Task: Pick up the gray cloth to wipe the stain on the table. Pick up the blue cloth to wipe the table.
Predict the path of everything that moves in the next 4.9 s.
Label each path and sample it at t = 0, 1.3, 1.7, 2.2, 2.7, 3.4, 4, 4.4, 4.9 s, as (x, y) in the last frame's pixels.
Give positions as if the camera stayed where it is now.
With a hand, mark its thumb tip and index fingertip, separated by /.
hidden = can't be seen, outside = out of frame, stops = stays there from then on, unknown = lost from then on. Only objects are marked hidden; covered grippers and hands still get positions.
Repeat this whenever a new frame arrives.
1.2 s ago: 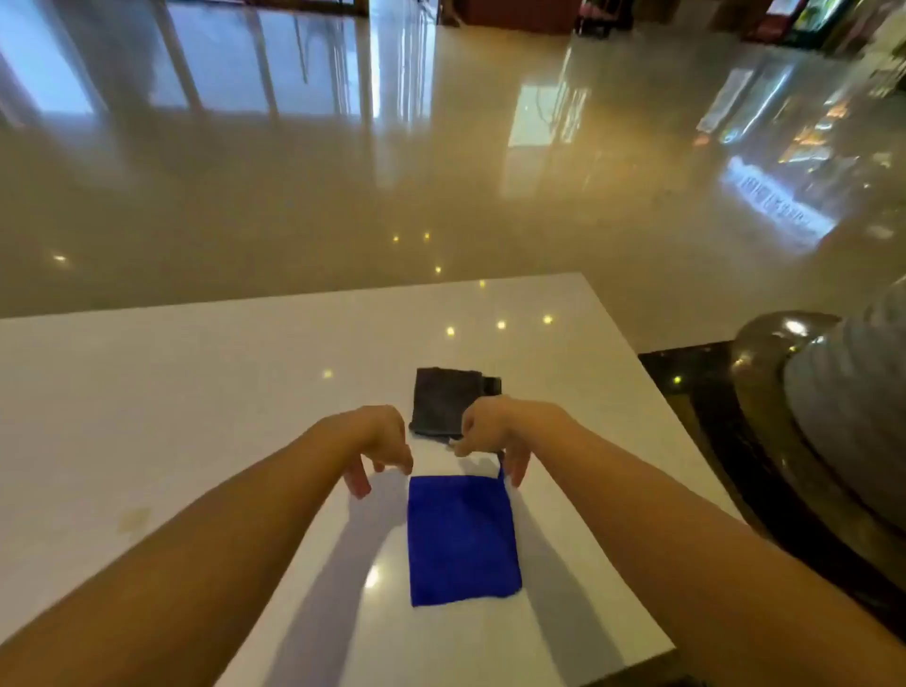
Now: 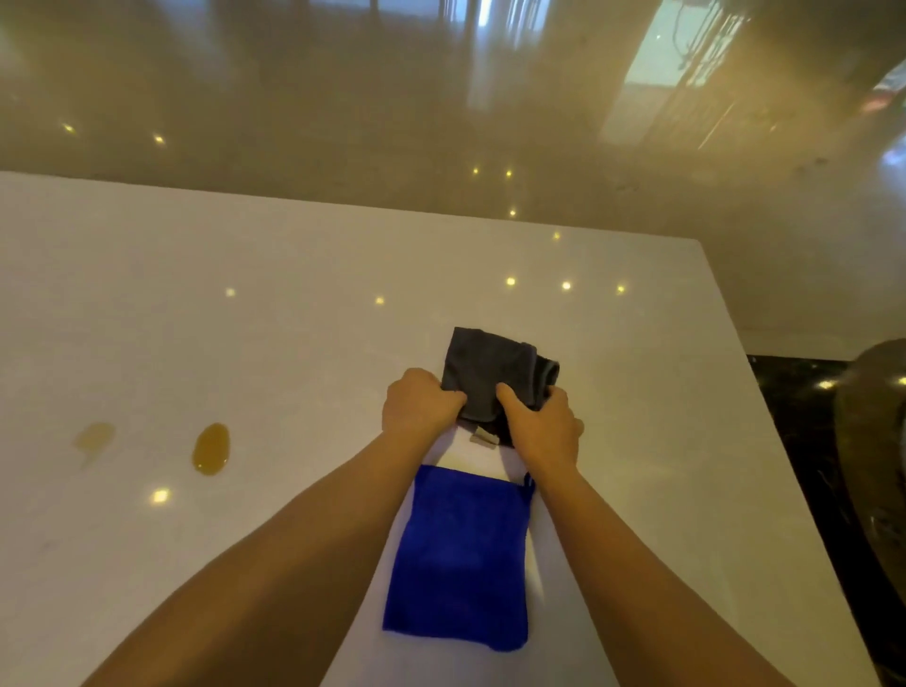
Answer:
gray cloth: (495, 380) (248, 399) (203, 511) (129, 436) (119, 577) (150, 562) (390, 406) (491, 393) (499, 392)
blue cloth: (462, 557) (462, 557) (462, 557) (462, 557) (462, 557) (462, 557) (462, 557) (462, 557) (388, 554)
left hand: (460, 392)/(447, 404) outside outside outside outside (44, 541)/(15, 540) (345, 349)/(352, 362) (454, 396)/(425, 374) (368, 512)/(363, 480)
right hand: (500, 387)/(535, 392) (177, 421)/(217, 364) (134, 525)/(167, 467) (46, 402)/(87, 391) (33, 662)/(27, 576) (152, 526)/(232, 459) (434, 394)/(424, 383) (558, 411)/(566, 397) (414, 512)/(418, 496)

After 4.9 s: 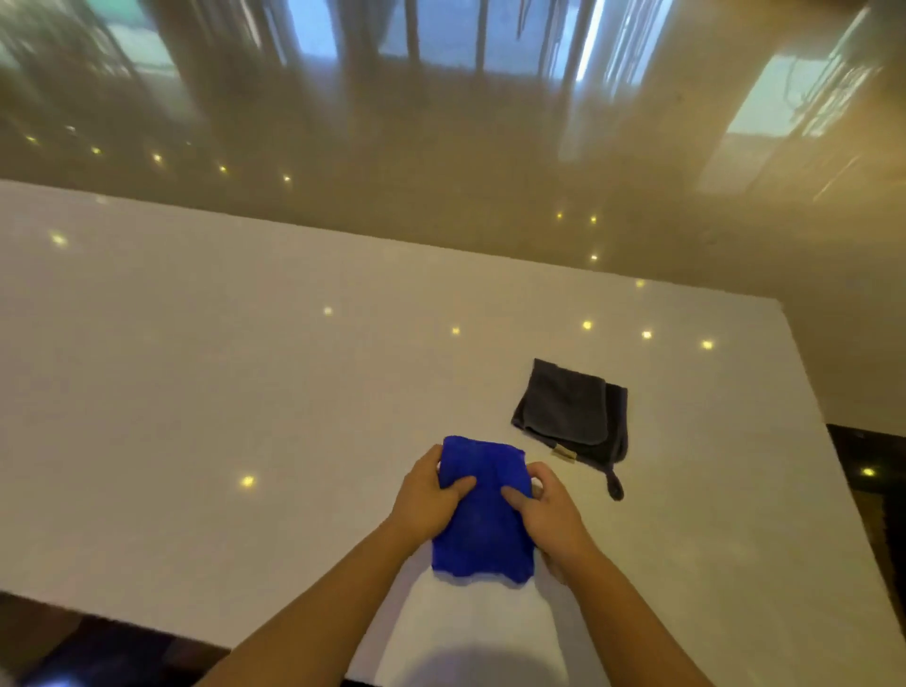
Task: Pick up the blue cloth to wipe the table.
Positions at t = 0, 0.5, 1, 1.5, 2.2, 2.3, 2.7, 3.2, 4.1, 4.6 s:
blue cloth: (483, 510) (351, 451) (301, 554) (247, 431) (278, 545) (307, 531) (291, 539) (342, 511) (525, 517) (537, 543)
left hand: (471, 477)/(467, 455) (186, 492)/(138, 480) (185, 495)/(142, 479) (181, 498)/(142, 481) (179, 499)/(143, 483) (179, 503)/(142, 486) (175, 500)/(141, 482) (180, 505)/(143, 485) (515, 495)/(516, 482) (512, 526)/(503, 496)
right hand: (503, 485)/(506, 476) (311, 494)/(311, 439) (252, 619)/(251, 561) (203, 470)/(212, 426) (226, 605)/(225, 547) (285, 591)/(256, 550) (235, 585)/(245, 527) (285, 548)/(306, 494) (551, 529)/(558, 517) (587, 587)/(597, 564)

